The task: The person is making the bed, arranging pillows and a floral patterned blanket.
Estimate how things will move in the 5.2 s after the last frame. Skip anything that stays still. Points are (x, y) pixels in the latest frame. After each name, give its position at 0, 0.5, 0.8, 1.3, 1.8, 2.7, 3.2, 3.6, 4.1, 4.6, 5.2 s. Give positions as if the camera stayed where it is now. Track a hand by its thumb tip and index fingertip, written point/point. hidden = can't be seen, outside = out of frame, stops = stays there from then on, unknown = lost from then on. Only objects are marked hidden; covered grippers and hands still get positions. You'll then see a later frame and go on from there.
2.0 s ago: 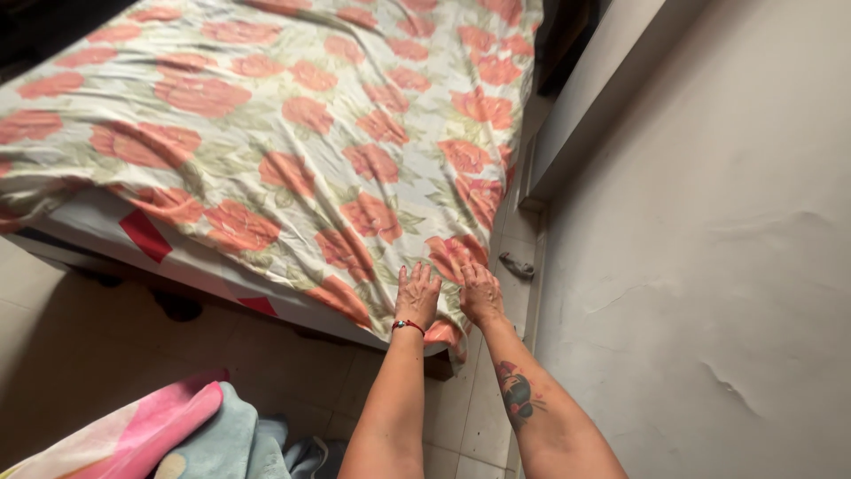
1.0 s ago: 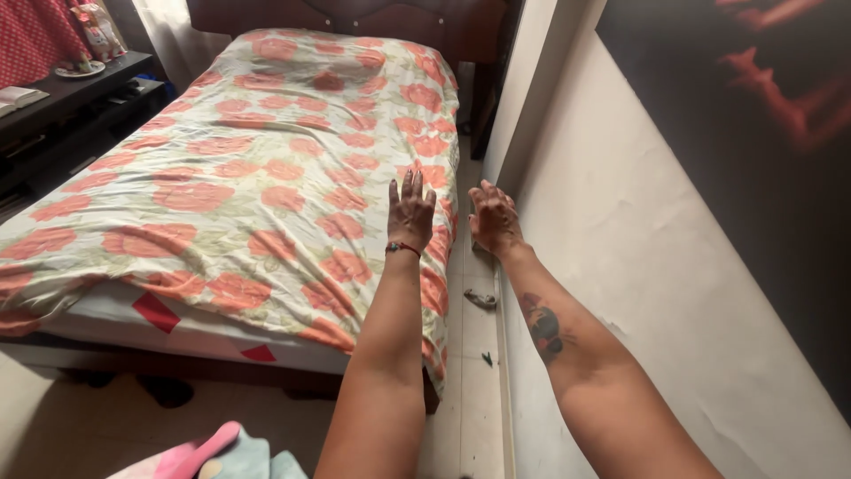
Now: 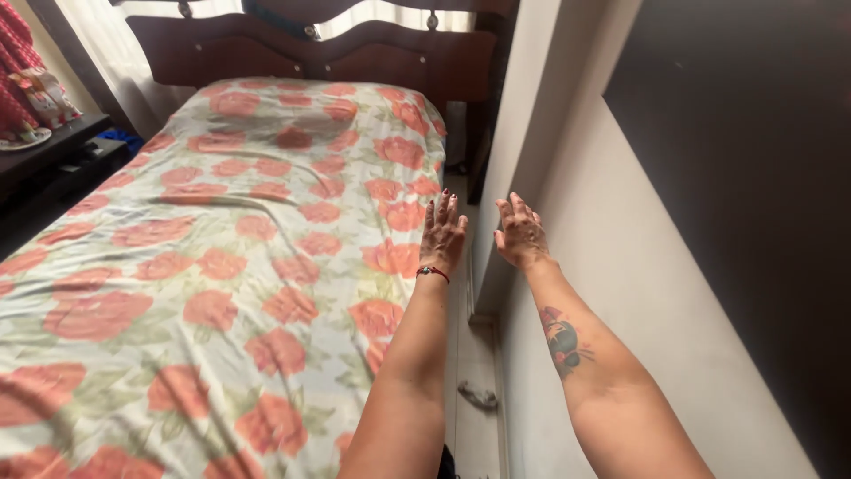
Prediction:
white bed sheet with orange roses: (233, 263) (233, 263) (233, 263) (233, 263) (233, 263) (352, 172) (364, 176) (371, 171) (372, 169) (369, 167) (368, 176)
left hand: (458, 230)/(461, 216) (420, 163)/(424, 147) (401, 144)/(404, 131) (385, 146)/(386, 135) (399, 152)/(402, 141) (433, 175)/(432, 165) (443, 177)/(439, 166) (445, 184)/(444, 168) (443, 187)/(442, 173) (444, 185)/(442, 171) (444, 176)/(439, 164)
right hand: (495, 234)/(499, 200) (450, 163)/(447, 137) (429, 137)/(425, 115) (419, 123)/(415, 107) (435, 131)/(432, 116) (450, 171)/(447, 166) (463, 172)/(463, 168) (447, 156)/(452, 155) (464, 142)/(463, 140) (441, 147)/(444, 136) (440, 159)/(445, 149)

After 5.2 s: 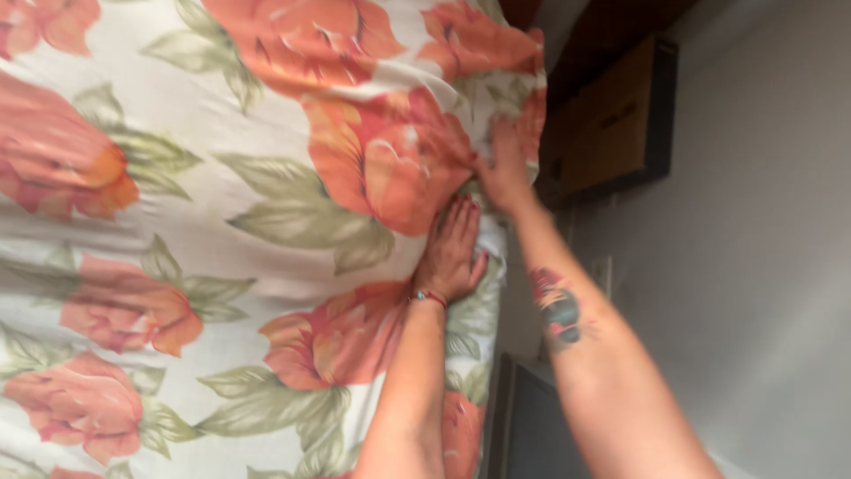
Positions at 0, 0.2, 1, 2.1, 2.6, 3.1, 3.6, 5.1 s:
white bed sheet with orange roses: (239, 246) outside stops
left hand: (484, 256)/(476, 207) (476, 245)/(471, 203) outside unknown
right hand: (481, 153)/(501, 116) (478, 208)/(496, 175) outside/(418, 427) unknown

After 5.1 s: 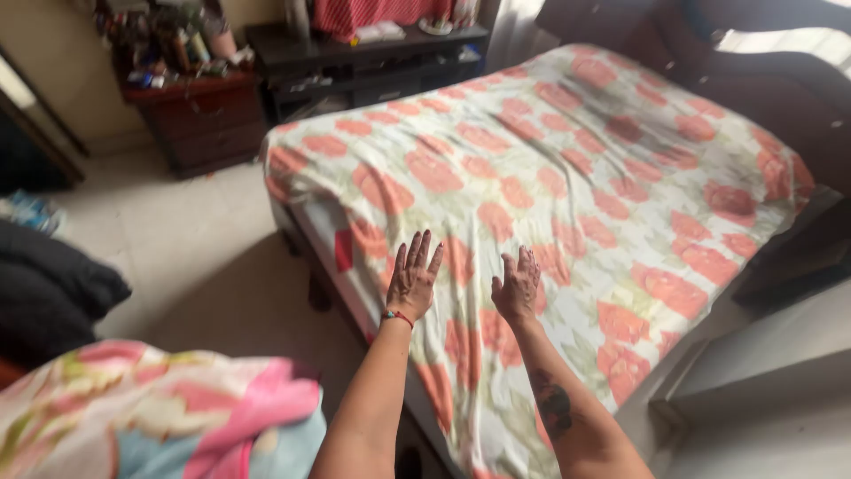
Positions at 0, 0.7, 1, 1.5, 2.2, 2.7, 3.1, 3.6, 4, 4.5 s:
left hand: (421, 279)/(439, 242) (474, 231)/(502, 206) (473, 234)/(503, 218) (474, 261)/(504, 256) (425, 243)/(455, 232) (410, 233)/(438, 228) (351, 262)/(375, 250) (340, 287)/(359, 265) (349, 290)/(364, 269) (341, 282)/(357, 262)
right hand: (495, 279)/(505, 253) (521, 251)/(538, 231) (524, 273)/(547, 256) (493, 301)/(516, 293) (481, 298)/(503, 284) (449, 285)/(469, 276) (371, 291)/(393, 282) (362, 296)/(384, 291) (370, 296)/(391, 290) (354, 287)/(374, 283)

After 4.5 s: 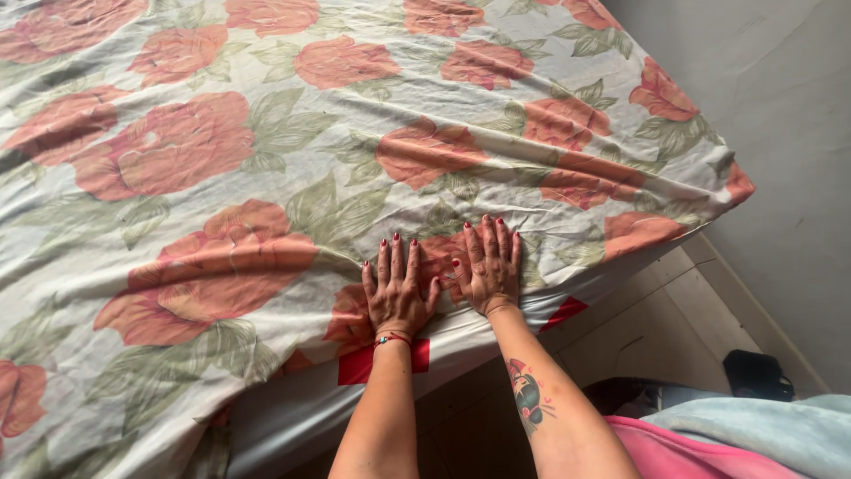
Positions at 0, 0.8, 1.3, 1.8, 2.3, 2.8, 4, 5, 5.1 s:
white bed sheet with orange roses: (293, 126) (293, 126) (207, 77) (248, 116) (223, 123) (229, 140) (216, 133) (233, 125) (219, 122)
left hand: (435, 278)/(414, 240) (422, 256)/(402, 211) (366, 215)/(364, 200) (421, 270)/(408, 253) (386, 273)/(381, 261) (404, 284)/(399, 287) (440, 310)/(435, 289) (452, 289)/(428, 251) (437, 293)/(414, 257)
right hand: (456, 257)/(468, 221) (455, 191)/(476, 167) (474, 207)/(486, 176) (458, 236)/(463, 230) (508, 246)/(508, 240) (424, 276)/(420, 271) (518, 256)/(522, 238) (459, 269)/(462, 248) (463, 262)/(463, 243)

